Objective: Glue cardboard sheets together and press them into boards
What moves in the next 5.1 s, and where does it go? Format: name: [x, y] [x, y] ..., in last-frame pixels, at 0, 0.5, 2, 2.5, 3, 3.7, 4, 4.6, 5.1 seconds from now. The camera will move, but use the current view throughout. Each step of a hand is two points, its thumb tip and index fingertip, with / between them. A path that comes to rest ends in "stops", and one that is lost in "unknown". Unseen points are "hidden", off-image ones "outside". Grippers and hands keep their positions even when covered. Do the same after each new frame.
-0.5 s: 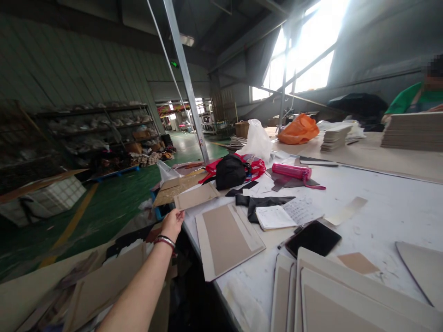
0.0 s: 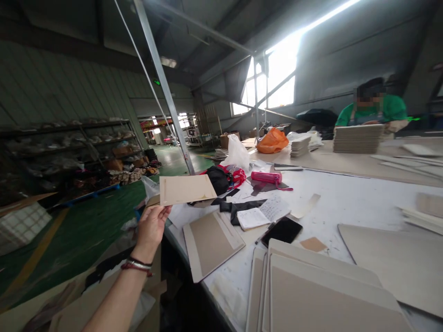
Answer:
thin brown cardboard sheet: [187, 189] outside hidden hidden hidden hidden hidden hidden hidden
left hand: [162, 201]/[162, 205] [352, 309]/[336, 299] unknown

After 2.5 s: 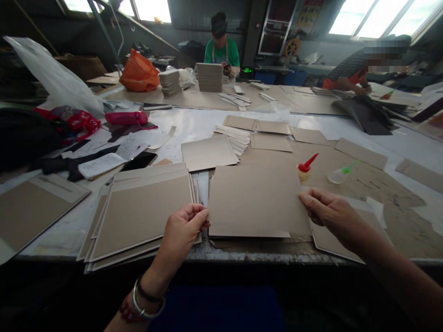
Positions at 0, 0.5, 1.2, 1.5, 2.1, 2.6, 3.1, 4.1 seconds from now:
thin brown cardboard sheet: [256, 194] [248, 210] stops
left hand: [211, 208]/[208, 211] [211, 227]/[212, 224] [209, 230]/[210, 224] [208, 230]/[210, 224] [215, 245]/[220, 233] [218, 254]/[224, 239] [216, 254]/[222, 238] [209, 255]/[219, 240]
right hand: [299, 195]/[311, 211] [282, 207]/[288, 218] [279, 207]/[285, 216] stops

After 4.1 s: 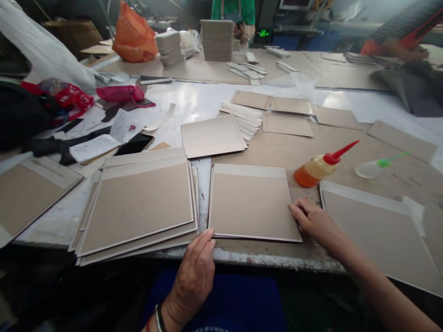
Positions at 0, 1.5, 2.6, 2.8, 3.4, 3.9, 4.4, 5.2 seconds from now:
left hand: [208, 256]/[219, 242] [219, 252]/[223, 234] [222, 252]/[227, 234] [223, 251]/[228, 234] [221, 250]/[228, 234] [219, 250]/[228, 235] stops
right hand: [291, 207]/[298, 216] [290, 207]/[297, 216] [292, 205]/[294, 214] [292, 206]/[294, 214] [291, 206]/[293, 211] [298, 211]/[294, 213] [300, 209]/[301, 215] [245, 205]/[247, 177]

